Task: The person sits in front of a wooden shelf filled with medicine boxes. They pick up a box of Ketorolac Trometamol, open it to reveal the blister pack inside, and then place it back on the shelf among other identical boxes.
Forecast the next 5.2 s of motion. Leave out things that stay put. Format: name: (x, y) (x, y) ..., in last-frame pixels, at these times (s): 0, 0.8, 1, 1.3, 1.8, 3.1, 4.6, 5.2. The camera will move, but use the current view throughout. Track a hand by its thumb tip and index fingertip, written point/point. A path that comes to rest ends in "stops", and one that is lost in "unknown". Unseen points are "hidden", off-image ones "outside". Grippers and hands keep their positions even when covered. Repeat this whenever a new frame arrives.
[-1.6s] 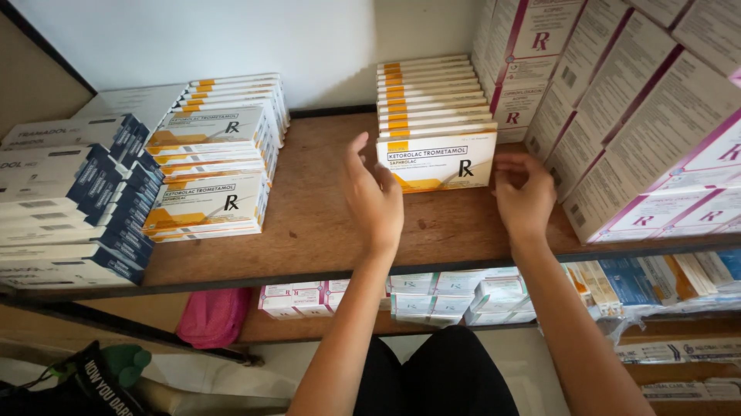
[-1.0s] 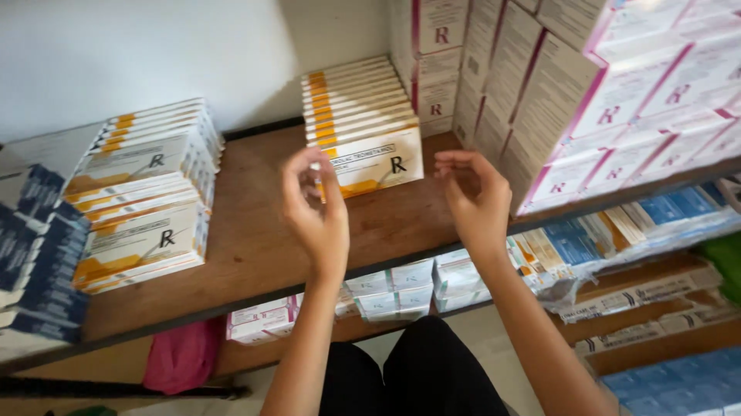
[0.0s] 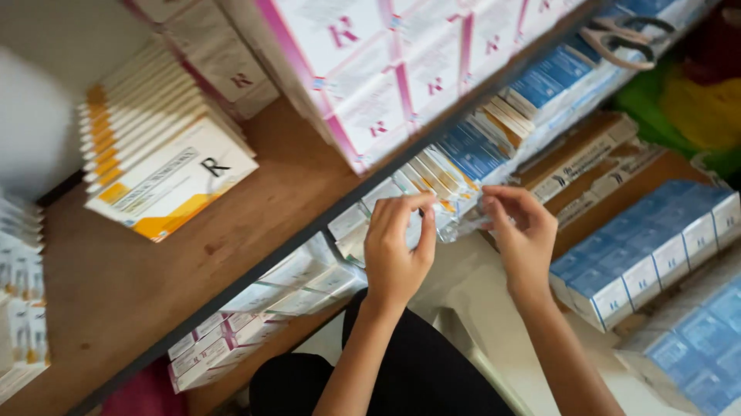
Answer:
white and orange Ketorolac Trometamol box: hidden (486, 99) (486, 99) (486, 99) (487, 117) (546, 172) (537, 199) (539, 204)
left hand: (430, 212)/(430, 200) (457, 162)/(460, 139) (473, 165)/(485, 138) (485, 144)/(506, 121) (485, 151)/(505, 133) (518, 179)/(526, 169) (502, 184)/(508, 168) (500, 192)/(506, 175)
right hand: (492, 201)/(489, 189) (513, 156)/(511, 145) (495, 141)/(503, 127) (487, 145)/(503, 130) (489, 154)/(501, 150) (466, 211)/(464, 205) (536, 239)/(530, 237) (542, 242)/(537, 241)

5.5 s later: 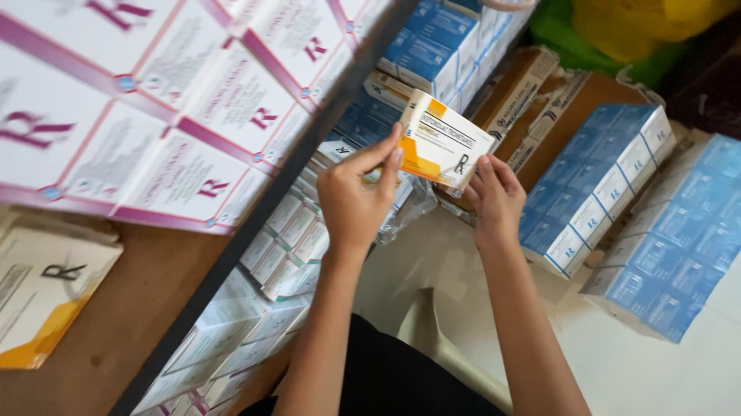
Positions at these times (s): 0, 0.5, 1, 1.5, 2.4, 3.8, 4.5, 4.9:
white and orange Ketorolac Trometamol box: (443, 143) (359, 169) (298, 190) (238, 214) (108, 267) (127, 259) (92, 268) (103, 266)
left hand: (397, 150)/(396, 124) (283, 197)/(274, 169) (198, 238)/(178, 211) (129, 282)/(99, 254) (34, 343)/(22, 330) (70, 329)/(73, 316) (48, 338)/(48, 339) (65, 329)/(65, 334)
right hand: (486, 160)/(482, 156) (427, 172)/(423, 167) (390, 181)/(388, 172) (343, 192)/(343, 184) (201, 237)/(208, 202) (181, 226)/(190, 194) (148, 235)/(159, 196) (157, 234)/(160, 197)

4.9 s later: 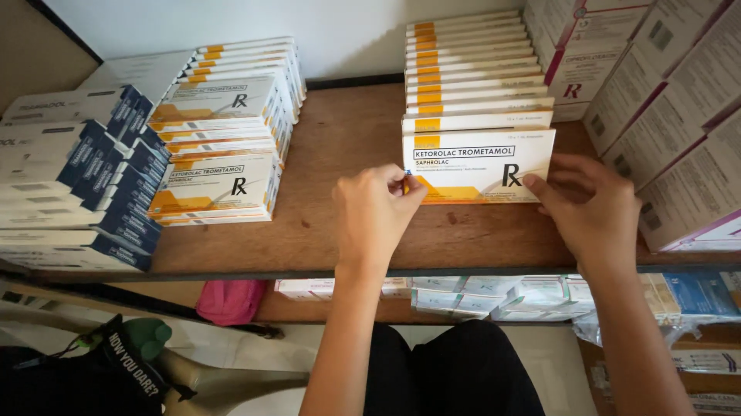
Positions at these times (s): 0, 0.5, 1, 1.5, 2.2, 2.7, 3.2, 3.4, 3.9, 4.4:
left hand: (417, 180)/(407, 182) (420, 176)/(406, 180) (416, 178)/(406, 182) (417, 179)/(407, 183) (417, 171)/(403, 172) (419, 174)/(406, 180) (414, 175)/(404, 183) (421, 170)/(406, 184) (413, 168)/(404, 172) (415, 165)/(409, 172)

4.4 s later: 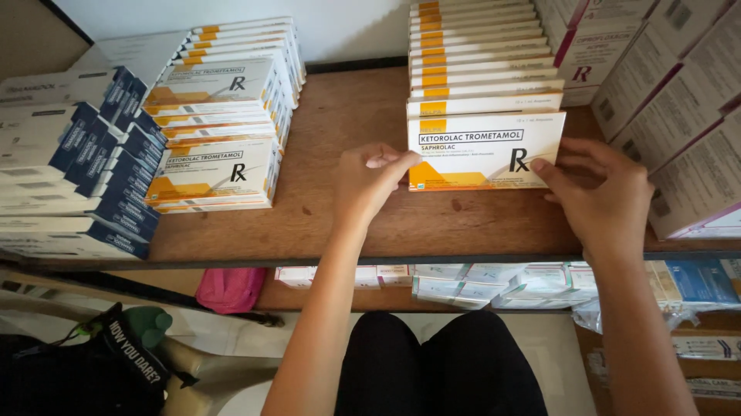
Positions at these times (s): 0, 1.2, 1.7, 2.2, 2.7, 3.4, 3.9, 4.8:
left hand: (415, 153)/(409, 161) (413, 153)/(408, 160) (419, 162)/(407, 160) (419, 170)/(407, 176) stops

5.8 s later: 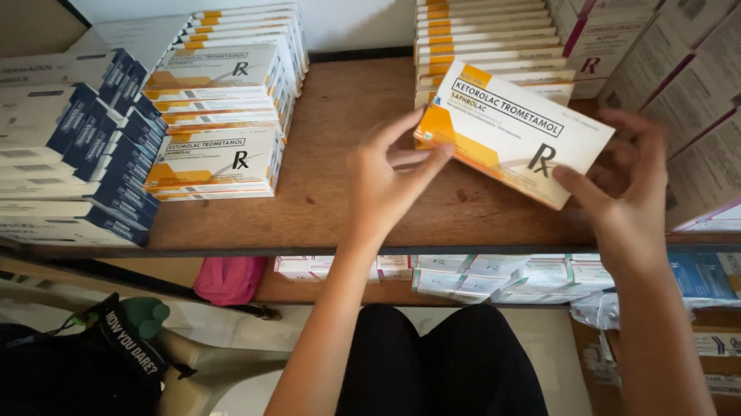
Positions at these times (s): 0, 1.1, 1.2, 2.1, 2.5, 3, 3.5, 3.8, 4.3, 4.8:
white and orange Ketorolac Trometamol box: (513, 134) (499, 154) (494, 155) (463, 186) (462, 187) (462, 190) stops
left hand: (449, 147)/(426, 109) (422, 123)/(428, 132) (444, 152)/(436, 134) (430, 143)/(418, 136) (431, 145)/(415, 140) (431, 150)/(414, 143) stops
right hand: (559, 170)/(607, 117) (583, 149)/(582, 140) (572, 154)/(577, 144) (541, 198)/(537, 186) (539, 201)/(534, 185) (544, 194)/(530, 182) (532, 208)/(529, 180) (532, 205)/(529, 189) (542, 204)/(531, 190) (530, 219)/(525, 193)

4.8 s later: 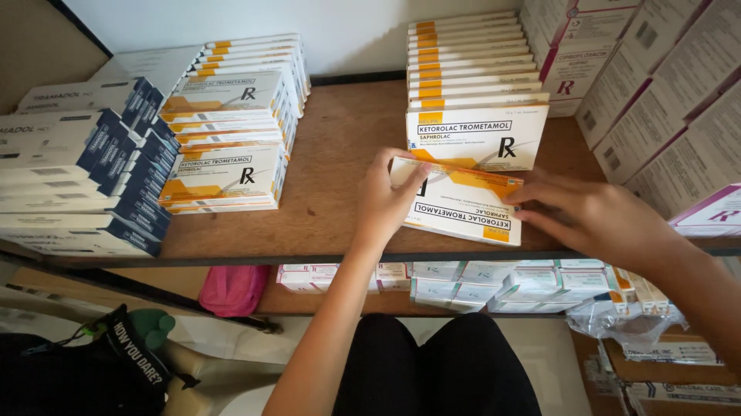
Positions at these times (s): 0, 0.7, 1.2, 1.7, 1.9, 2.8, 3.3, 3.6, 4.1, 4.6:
white and orange Ketorolac Trometamol box: (460, 202) (459, 202) (459, 202) (460, 203) (462, 202) (462, 197) (469, 195) stops
left hand: (429, 165)/(411, 159) (428, 166)/(411, 160) (429, 165)/(411, 160) (431, 168)/(414, 161) (431, 167)/(413, 160) (427, 160)/(412, 155) (498, 242)/(485, 141) (489, 241)/(473, 154) stops
right hand: (519, 225)/(513, 200) (519, 217)/(520, 199) (537, 220)/(526, 209) (539, 222)/(536, 206) (549, 226)/(542, 209) (536, 206)/(536, 204) (549, 200)/(545, 197) (552, 197)/(548, 197) (557, 191)/(552, 194) (559, 188)/(552, 193)

